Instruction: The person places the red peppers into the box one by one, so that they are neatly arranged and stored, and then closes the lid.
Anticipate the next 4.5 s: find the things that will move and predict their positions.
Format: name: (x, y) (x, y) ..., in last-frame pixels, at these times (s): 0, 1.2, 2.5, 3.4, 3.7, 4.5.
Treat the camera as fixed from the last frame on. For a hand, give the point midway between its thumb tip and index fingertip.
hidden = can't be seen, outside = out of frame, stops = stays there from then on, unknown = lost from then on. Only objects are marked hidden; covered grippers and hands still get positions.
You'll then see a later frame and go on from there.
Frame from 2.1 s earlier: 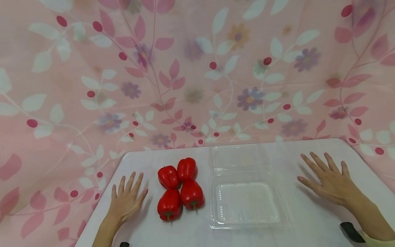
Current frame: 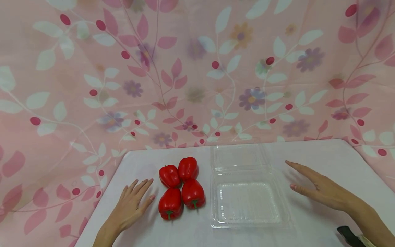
left hand: (152, 191) (155, 194) (161, 198) (164, 201) stops
right hand: (289, 175) (283, 182) (278, 190) (278, 191) unknown

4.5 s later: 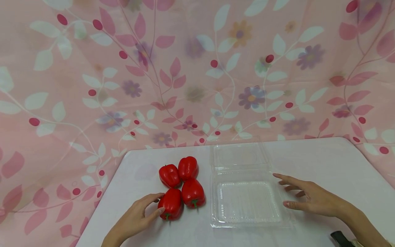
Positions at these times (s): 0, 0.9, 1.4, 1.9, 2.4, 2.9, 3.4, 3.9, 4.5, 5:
red bell pepper: (170, 204) (170, 205) (170, 206) (170, 206) (170, 206) (170, 206) (168, 207) (166, 207) (174, 204) (187, 200)
left hand: (164, 204) (162, 204) (162, 203) (161, 204) (164, 209) (164, 209) (162, 208) (158, 208) (165, 205) (178, 202)

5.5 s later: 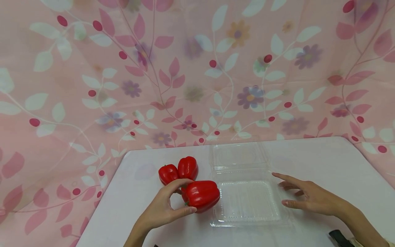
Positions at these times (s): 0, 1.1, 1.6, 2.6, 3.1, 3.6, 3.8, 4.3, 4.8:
red bell pepper: (202, 195) (239, 195) (251, 199) (261, 204) (266, 206) stops
left hand: (193, 197) (232, 196) (245, 201) (256, 207) (260, 209) (261, 208) (260, 207) (256, 203) (246, 198)

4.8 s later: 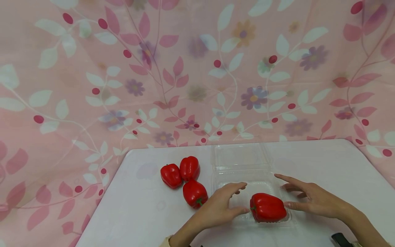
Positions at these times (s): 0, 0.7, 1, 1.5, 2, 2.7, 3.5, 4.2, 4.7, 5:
left hand: (248, 199) (235, 199) (228, 197) (217, 195) (207, 195) (196, 194) (190, 198) stops

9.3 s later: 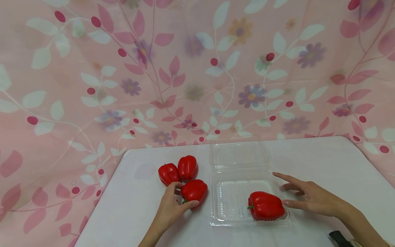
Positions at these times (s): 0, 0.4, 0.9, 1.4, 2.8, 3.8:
red bell pepper: (194, 193) (194, 193) (190, 192) (189, 190) (216, 190) (230, 198)
left hand: (189, 195) (189, 194) (183, 193) (181, 191) (208, 191) (223, 200)

